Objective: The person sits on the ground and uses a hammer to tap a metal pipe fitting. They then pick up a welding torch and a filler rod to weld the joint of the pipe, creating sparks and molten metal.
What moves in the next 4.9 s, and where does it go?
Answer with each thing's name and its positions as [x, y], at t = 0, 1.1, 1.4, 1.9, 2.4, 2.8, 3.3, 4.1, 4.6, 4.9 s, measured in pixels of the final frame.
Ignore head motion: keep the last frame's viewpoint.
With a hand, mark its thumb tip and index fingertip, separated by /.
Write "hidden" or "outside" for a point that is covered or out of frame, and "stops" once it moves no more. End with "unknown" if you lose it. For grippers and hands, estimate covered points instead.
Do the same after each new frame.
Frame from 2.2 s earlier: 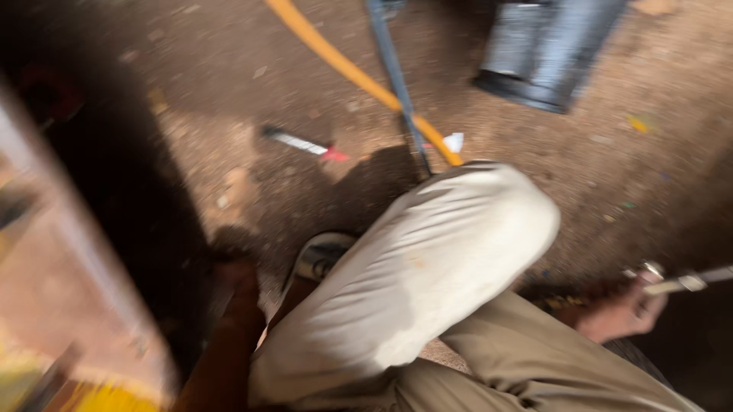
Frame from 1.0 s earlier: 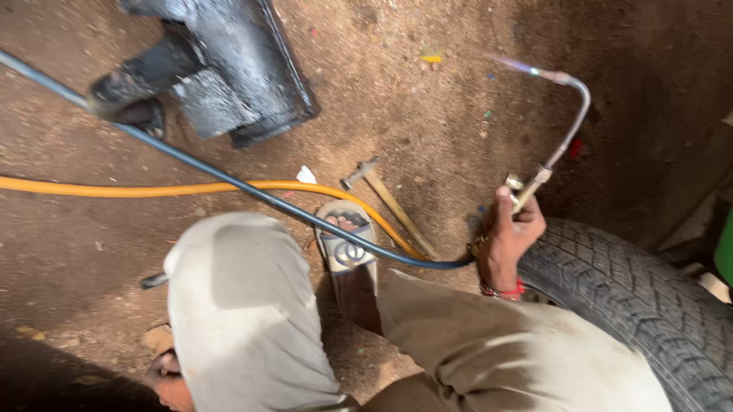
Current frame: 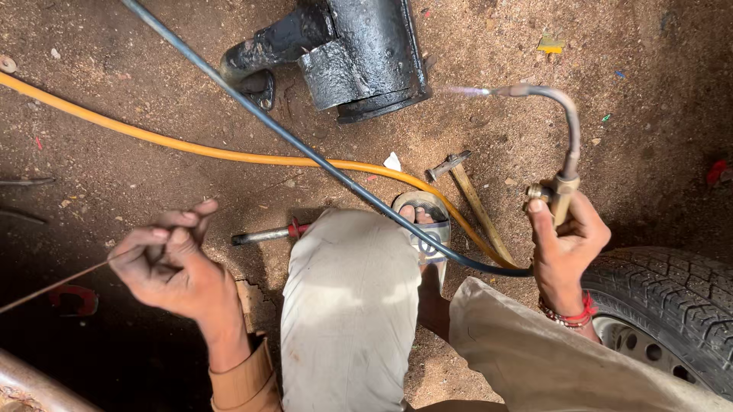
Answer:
brass gas welding torch: [567, 183] [505, 164] [500, 162] stops
thin copper filler rod: [97, 267] [212, 215] [217, 220] [223, 225] [227, 233] [223, 229] [225, 232] stops
left hand: [171, 226]/[158, 233] [236, 178]/[214, 200] [245, 176]/[219, 212] [264, 175]/[225, 218] [265, 184]/[212, 231] [266, 172]/[227, 226] [259, 173]/[210, 225] [267, 174]/[218, 227] [264, 177]/[218, 234] [265, 179]/[216, 237]
right hand: [537, 200]/[542, 191] [481, 193]/[496, 186] [479, 190]/[496, 199] [482, 190]/[498, 178] [478, 190]/[494, 200] [479, 188]/[496, 200] [478, 187]/[495, 199] [477, 191]/[492, 189] [481, 187]/[494, 172] [484, 183]/[495, 162]

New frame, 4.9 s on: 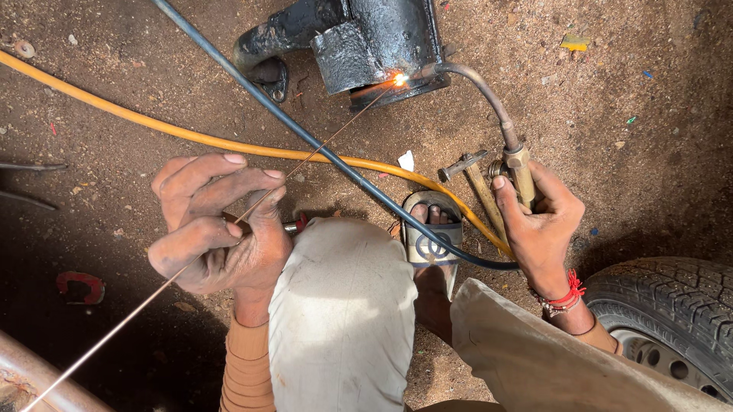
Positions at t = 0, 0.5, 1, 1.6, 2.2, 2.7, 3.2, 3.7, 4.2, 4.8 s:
left hand: [273, 167]/[221, 224] [275, 166]/[224, 217] [271, 165]/[217, 219] [273, 159]/[221, 209] [258, 159]/[232, 219] [245, 167]/[210, 213] [256, 159]/[211, 207] [253, 159]/[217, 209] [253, 164]/[225, 211] [256, 158]/[226, 210]

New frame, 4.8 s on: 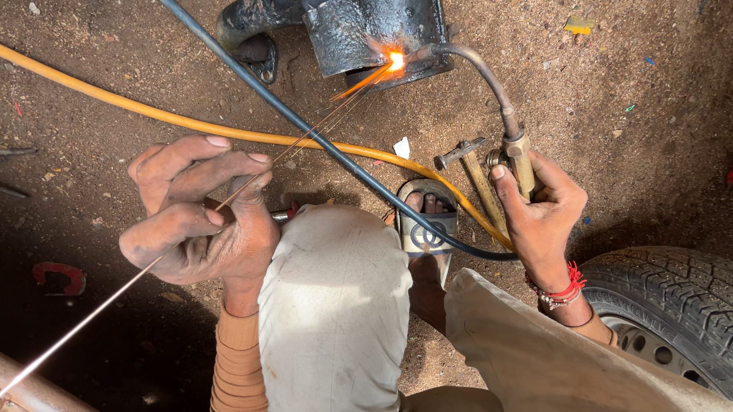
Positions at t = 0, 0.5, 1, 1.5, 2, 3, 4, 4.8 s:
left hand: [250, 147]/[218, 204] [250, 147]/[196, 200] [247, 145]/[199, 202] [245, 143]/[197, 200] [248, 145]/[202, 200] [248, 145]/[208, 200] [248, 152]/[204, 198] [239, 146]/[201, 196]

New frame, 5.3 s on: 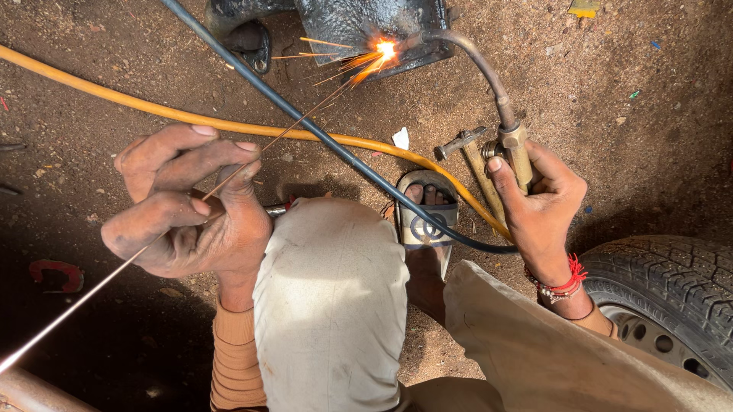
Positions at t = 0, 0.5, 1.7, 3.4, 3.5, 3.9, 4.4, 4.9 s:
brass gas welding torch: [512, 136] [511, 137] outside [670, 69] stops
thin copper filler rod: [204, 199] [206, 197] [174, 302] hidden [173, 222] [175, 228] stops
small wooden-handled hammer: [483, 177] [483, 177] [483, 177] [492, 190] [491, 192] [549, 134] [546, 150] [535, 102]
left hand: [230, 145]/[191, 193] [234, 139]/[204, 193] [73, 298]/[47, 305] unknown
right hand: [494, 163]/[508, 143] [494, 164]/[508, 141] [661, 162]/[673, 162] [478, 162]/[490, 165] [478, 167]/[494, 168] [554, 106]/[571, 102] [564, 86]/[570, 55] [525, 59]/[534, 12]

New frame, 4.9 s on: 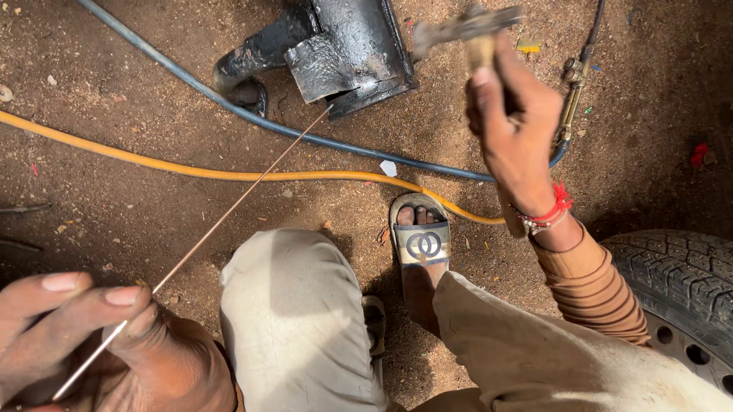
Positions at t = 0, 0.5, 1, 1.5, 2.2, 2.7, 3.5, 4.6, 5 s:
brass gas welding torch: [580, 71] [580, 71] [580, 71] [580, 71] [580, 71] [580, 71] [585, 70] [513, 126] [493, 138]
thin copper filler rod: [186, 256] [191, 253] [182, 248] [186, 251] [188, 240] [183, 239] [151, 236] [146, 255] [148, 252]
small wooden-handled hammer: [495, 114] [466, 118] [495, 100] [472, 114] [470, 106] [489, 109] [443, 136] stops
left hand: [119, 318]/[112, 307] [127, 307]/[108, 307] [131, 276]/[102, 282] [120, 276]/[77, 286] [124, 290]/[94, 290] [115, 275]/[97, 286] [93, 273]/[82, 290] [103, 277]/[76, 311] [106, 272]/[72, 314]
right hand: [475, 78]/[476, 42] [475, 82]/[469, 47] [477, 81]/[471, 59] [465, 87]/[459, 72] [468, 72]/[462, 40] [455, 79]/[450, 51] [568, 79]/[593, 74] [493, 158]/[511, 159] [481, 168]/[499, 169]

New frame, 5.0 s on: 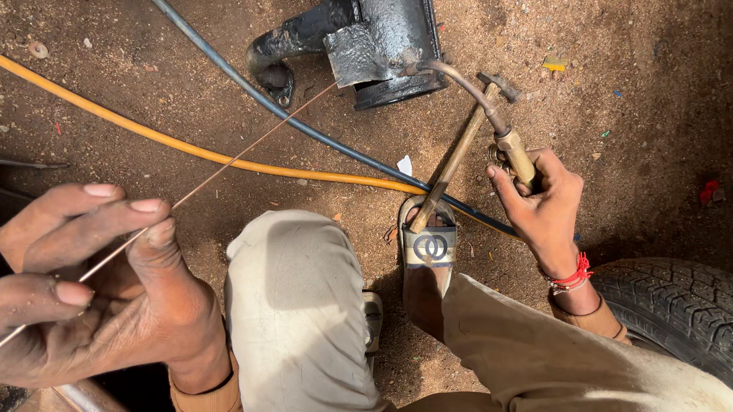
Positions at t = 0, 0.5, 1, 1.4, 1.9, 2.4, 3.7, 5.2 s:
brass gas welding torch: [508, 142] [509, 139] [568, 128] [574, 111] [569, 125] [539, 166] [564, 181] [701, 135]
thin copper filler rod: [172, 208] [161, 178] [207, 180] [229, 181] [229, 181] [229, 181] [229, 181] [298, 182]
steel spark lighter with red grip: hidden [253, 227] [253, 227] [265, 237] [168, 234] [259, 199] [273, 195] [186, 279]
left hand: [137, 216]/[100, 253] [146, 190]/[109, 223] [172, 196]/[156, 198] [317, 239]/[289, 226] [215, 228]/[202, 236] [228, 211]/[274, 190] [201, 235]/[227, 219] [273, 186]/[267, 179]
right hand: [493, 171]/[511, 173] [497, 170]/[516, 175] [543, 141]/[553, 144] [529, 147]/[547, 147] [525, 163]/[541, 160] [505, 185]/[523, 182] [524, 195]/[548, 197] [648, 156]/[647, 142]

